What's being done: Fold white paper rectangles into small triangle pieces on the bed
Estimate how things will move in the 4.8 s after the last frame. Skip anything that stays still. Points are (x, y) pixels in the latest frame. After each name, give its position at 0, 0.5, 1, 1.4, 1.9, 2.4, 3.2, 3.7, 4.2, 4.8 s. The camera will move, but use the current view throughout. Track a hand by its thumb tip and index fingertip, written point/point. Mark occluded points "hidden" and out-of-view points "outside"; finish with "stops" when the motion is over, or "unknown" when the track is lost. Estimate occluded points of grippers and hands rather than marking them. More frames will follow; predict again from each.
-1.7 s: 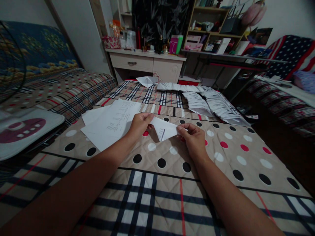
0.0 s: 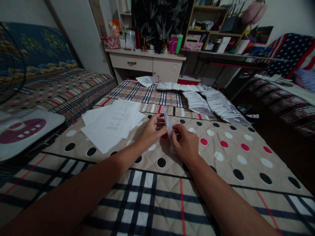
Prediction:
folded white paper piece: (169, 126) (174, 126) (168, 131) (174, 130) (168, 127) (170, 133) (172, 136) stops
left hand: (171, 128)/(166, 117) (165, 133)/(176, 130) (163, 134)/(167, 135) (164, 135)/(168, 136) (169, 131)/(166, 129) (167, 131)/(169, 125) (173, 133)/(175, 132) (169, 127)/(167, 127) (172, 130)/(171, 130) (171, 128)/(167, 123)
right hand: (171, 131)/(171, 129) (175, 131)/(176, 128) (172, 131)/(171, 129) (178, 132)/(178, 131) (177, 126)/(177, 124) (175, 128)/(175, 133) (177, 129)/(176, 134) (180, 124)/(178, 121) (174, 127)/(174, 126) (173, 128)/(172, 130)

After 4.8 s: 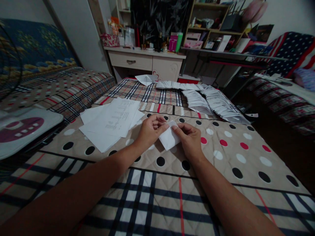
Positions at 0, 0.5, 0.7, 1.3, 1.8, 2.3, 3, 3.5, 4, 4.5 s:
folded white paper piece: (169, 135) (174, 128) (174, 128) (166, 127) (169, 128) (166, 131) (166, 133) stops
left hand: (170, 126)/(166, 121) (176, 137)/(173, 127) (176, 133)/(173, 127) (163, 120)/(163, 125) (165, 126)/(166, 118) (166, 132)/(164, 126) (166, 134)/(164, 130) (158, 133)/(163, 135) stops
right hand: (172, 126)/(172, 128) (182, 122)/(182, 124) (182, 122)/(181, 124) (174, 125)/(176, 122) (176, 126)/(179, 126) (172, 131)/(173, 124) (170, 136)/(173, 134) (175, 136)/(170, 138) (177, 139)/(169, 140) (177, 140)/(169, 140)

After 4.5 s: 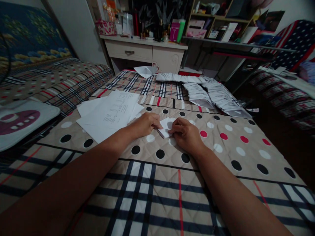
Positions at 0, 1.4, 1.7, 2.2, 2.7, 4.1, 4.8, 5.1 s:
folded white paper piece: (165, 128) (169, 122) (168, 120) (173, 112) (178, 123) (167, 123) (169, 131) (167, 132)
left hand: (155, 125)/(163, 130) (164, 122)/(159, 120) (162, 115)/(159, 115) (167, 115)/(165, 126) (169, 121)/(165, 130) (161, 110)/(162, 114) (167, 128)/(167, 125) (165, 130)/(164, 128)
right hand: (177, 133)/(168, 134) (171, 124)/(180, 127) (173, 122)/(176, 124) (174, 120)/(179, 122) (174, 119)/(177, 124) (169, 124)/(172, 124) (171, 121)/(172, 124) (168, 131)/(169, 129)

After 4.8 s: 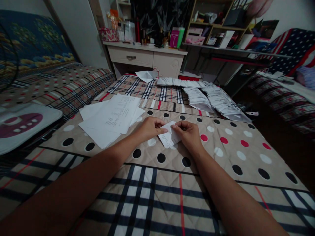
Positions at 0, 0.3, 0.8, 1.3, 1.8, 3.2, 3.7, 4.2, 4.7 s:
folded white paper piece: (169, 134) (168, 136) (167, 136) (165, 137) (165, 137) (167, 132) (167, 125) (167, 121) (170, 123)
left hand: (168, 132)/(168, 129) (166, 134)/(165, 132) (160, 130)/(161, 132) (157, 130)/(159, 135) (155, 132)/(159, 138) (163, 128)/(162, 127) (164, 115)/(162, 116) (168, 121)/(161, 130) (169, 123)/(163, 119)
right hand: (171, 125)/(173, 128) (169, 135)/(170, 133) (173, 133)/(172, 132) (178, 137)/(169, 137) (177, 139)/(169, 140) (170, 131)/(172, 132) (175, 125)/(176, 126) (174, 124)/(174, 127) (177, 123)/(173, 130)

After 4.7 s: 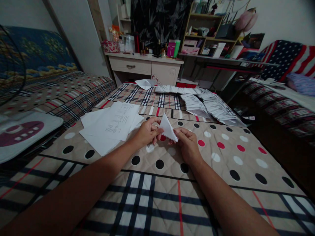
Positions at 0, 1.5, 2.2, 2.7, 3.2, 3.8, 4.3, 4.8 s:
folded white paper piece: (167, 129) (172, 138) (166, 133) (163, 132) (163, 131) (166, 135) (168, 135) (166, 131)
left hand: (167, 130)/(161, 126) (171, 151)/(172, 141) (172, 137)/(168, 137) (169, 135)/(167, 133) (167, 131)/(168, 132) (166, 124)/(168, 127) (171, 131)/(171, 138) (170, 133)/(163, 119)
right hand: (174, 130)/(171, 136) (169, 136)/(175, 138) (172, 131)/(173, 135) (168, 133)/(169, 131) (167, 134)/(170, 131) (168, 133)/(171, 131) (171, 133)/(172, 131) (171, 131)/(170, 130)

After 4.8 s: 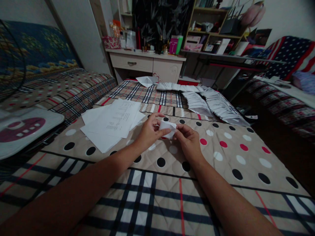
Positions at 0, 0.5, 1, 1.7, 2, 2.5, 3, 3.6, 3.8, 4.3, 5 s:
folded white paper piece: (168, 129) (165, 136) (162, 141) (168, 132) (166, 132) (170, 127) (170, 129) (164, 129) (165, 130) (163, 134) (164, 133)
left hand: (172, 131)/(165, 117) (171, 131)/(170, 133) (170, 134)/(166, 127) (169, 126)/(164, 134) (169, 123)/(162, 132) (174, 128)/(167, 134) (168, 132)/(165, 134) (167, 137)/(164, 132) (167, 139)/(167, 128) (165, 126)/(165, 127) (166, 132)/(167, 133)
right hand: (172, 129)/(172, 128) (170, 132)/(167, 131) (166, 135)/(169, 140) (169, 135)/(172, 144) (167, 135)/(168, 146) (170, 130)/(168, 141) (175, 126)/(175, 133) (168, 133)/(169, 138) (170, 130)/(170, 138) (167, 133)/(167, 134) (170, 134)/(169, 134)

